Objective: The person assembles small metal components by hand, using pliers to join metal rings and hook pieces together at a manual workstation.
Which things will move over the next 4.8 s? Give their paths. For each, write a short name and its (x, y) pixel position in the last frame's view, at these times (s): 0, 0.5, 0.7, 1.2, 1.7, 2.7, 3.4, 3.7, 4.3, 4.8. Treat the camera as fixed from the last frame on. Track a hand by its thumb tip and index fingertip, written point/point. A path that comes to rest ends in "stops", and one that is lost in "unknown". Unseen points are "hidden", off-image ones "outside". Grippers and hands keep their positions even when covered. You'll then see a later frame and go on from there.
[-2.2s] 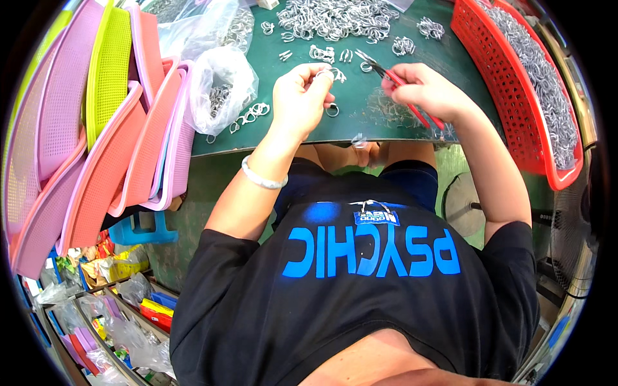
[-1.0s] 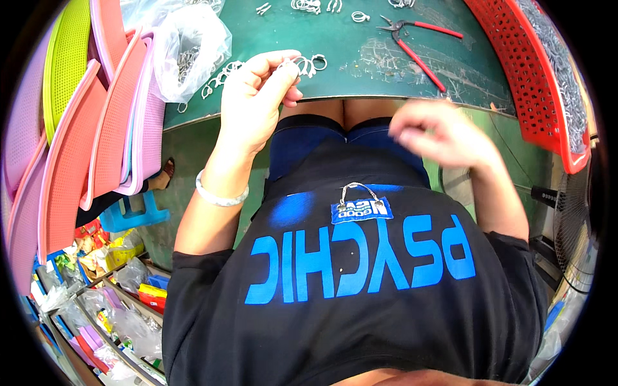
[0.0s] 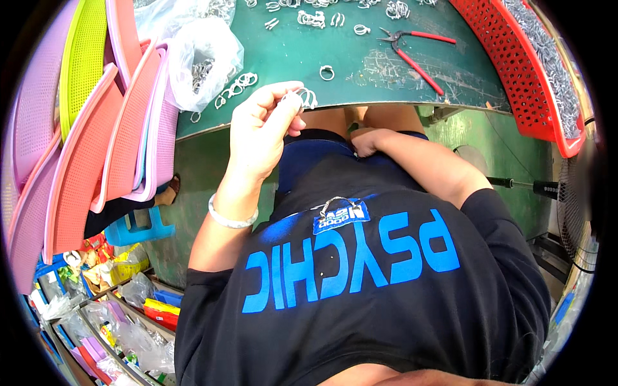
red-handled pliers: (411, 47) (411, 47) (411, 47) (407, 48) (406, 65) (393, 59) (388, 58) (388, 55) (392, 49) (392, 58)
bunch of tangled metal ring clamps: (303, 97) (301, 68) (310, 63) (315, 54) (328, 38) (330, 42) (336, 50) (336, 47) (334, 33) (334, 42)
metal ring clamp: hidden (351, 87) (346, 50) (346, 39) stops
left hand: (293, 98)/(300, 85) (287, 69)/(296, 59) (297, 63)/(306, 55) (303, 53)/(313, 45) (321, 39)/(324, 29) (320, 47)/(327, 31) (320, 50)/(329, 43) (321, 49)/(328, 41) (323, 39)/(329, 18) (331, 41)/(324, 30)
right hand: (363, 155)/(361, 152) (354, 101)/(350, 88) (353, 56)/(347, 31) (420, 76)/(418, 31) (429, 85)/(407, 56) (420, 80)/(392, 56) (424, 79)/(401, 49) (428, 71)/(403, 37) (424, 69)/(395, 46) (425, 77)/(394, 53)

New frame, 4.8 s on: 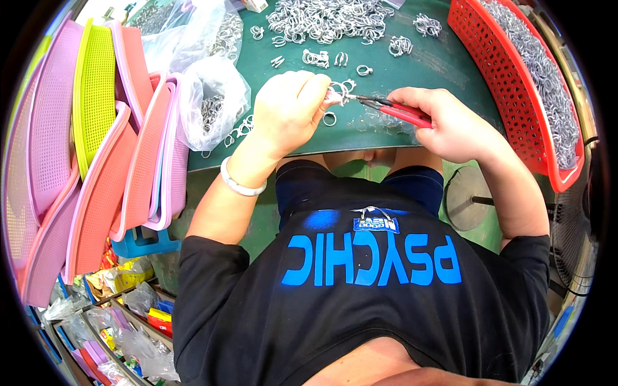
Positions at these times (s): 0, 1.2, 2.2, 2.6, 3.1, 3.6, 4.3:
red-handled pliers: (391, 108) (391, 116) (397, 111) (395, 116) (393, 113) (398, 86) (409, 96)
bunch of tangled metal ring clamps: (337, 93) (334, 98) (341, 96) (345, 105) (341, 110) (337, 92) (352, 84)
left hand: (334, 93)/(328, 81) (328, 103)/(329, 91) (330, 104)/(335, 78) (346, 101)/(338, 108) (345, 107)/(338, 111) (341, 89)/(335, 97) (343, 90)/(352, 89)
right hand: (421, 126)/(393, 102) (423, 138)/(393, 127) (431, 128)/(406, 99) (435, 132)/(413, 95) (436, 118)/(414, 87) (429, 82)/(407, 58) (445, 113)/(421, 82)

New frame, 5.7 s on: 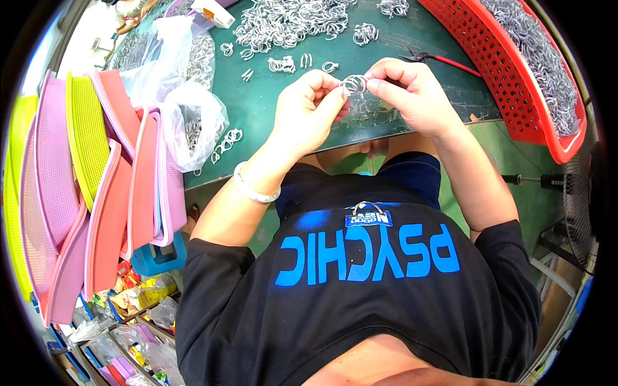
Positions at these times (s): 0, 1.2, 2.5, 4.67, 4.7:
bunch of tangled metal ring clamps: (354, 85) (343, 87) (339, 96) stops
left hand: (343, 90)/(346, 92) (324, 90)/(327, 85) (320, 93)/(321, 92) (322, 105)/(324, 95) (323, 105)/(325, 95)
right hand: (370, 84)/(364, 85) (357, 85)/(356, 92) (356, 93)/(356, 90) (344, 99)/(336, 95) (344, 98)/(336, 95)

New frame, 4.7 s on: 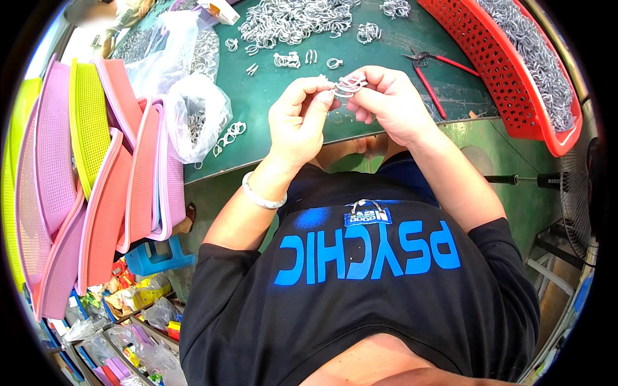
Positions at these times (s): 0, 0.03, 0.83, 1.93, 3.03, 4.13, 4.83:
bunch of tangled metal ring clamps: (349, 87) (349, 87) (347, 86) (345, 87) (335, 79) (337, 82) (347, 89)
left hand: (328, 97)/(331, 88) (330, 97)/(332, 87) (334, 92)/(333, 82) (325, 88)/(324, 77) (316, 76)/(310, 68) (321, 78)/(315, 64) (328, 87)/(333, 76)
right hand: (350, 92)/(342, 88) (350, 92)/(342, 88) (361, 86)/(353, 80) (352, 90)/(346, 86) (342, 99)/(346, 84) (357, 95)/(352, 83) (369, 89)/(359, 82)

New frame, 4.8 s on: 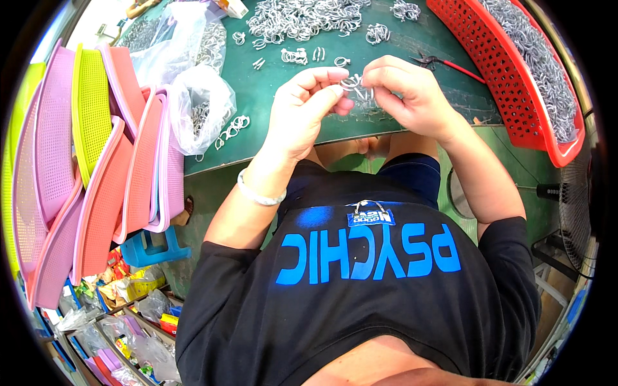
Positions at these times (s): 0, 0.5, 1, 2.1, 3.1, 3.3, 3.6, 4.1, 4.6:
bunch of tangled metal ring clamps: (355, 88) (362, 95) (360, 95) (353, 99) (357, 100) (357, 99) (356, 99) (358, 102) (357, 105)
left hand: (336, 85)/(341, 74) (346, 91)/(349, 89) (338, 85)/(346, 86) (331, 85)/(339, 89) (343, 85)/(352, 87) (345, 89)/(355, 91) (345, 92)/(355, 85) (346, 98)/(357, 85) (344, 97)/(359, 93)
right hand: (377, 89)/(368, 81) (382, 95)/(375, 90) (368, 96)/(361, 98) (359, 98)/(354, 107) (360, 101)/(359, 110) (359, 100)/(359, 109) (361, 103)/(358, 110) (361, 102)/(356, 110) (363, 103)/(361, 110)

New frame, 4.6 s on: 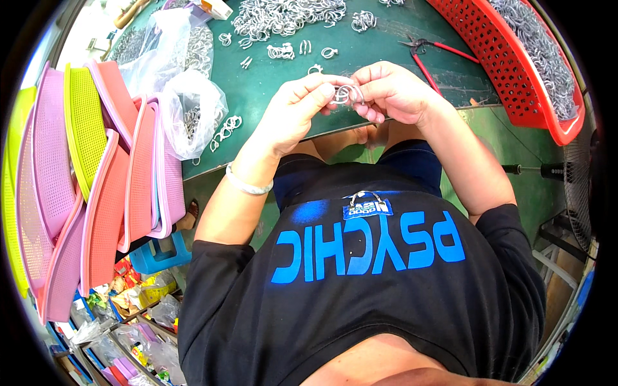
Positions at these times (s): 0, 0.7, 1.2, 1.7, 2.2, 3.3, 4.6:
bunch of tangled metal ring clamps: (347, 95) (341, 89) (315, 93) (304, 106) (301, 102) (289, 57) hidden
metal ring clamp: hidden hidden (351, 69) (357, 43) hidden hidden hidden
left hand: (332, 88)/(348, 82) (340, 97)/(341, 82) (322, 98)/(322, 84) (314, 111)/(312, 93) (308, 104)/(306, 94) (302, 69)/(262, 31) (293, 91)/(284, 77)
right hand: (353, 92)/(352, 100) (348, 86)/(347, 92) (353, 70)/(347, 73) (366, 42)/(362, 44) (298, 7)/(301, 9) (308, 62)/(295, 49) unknown

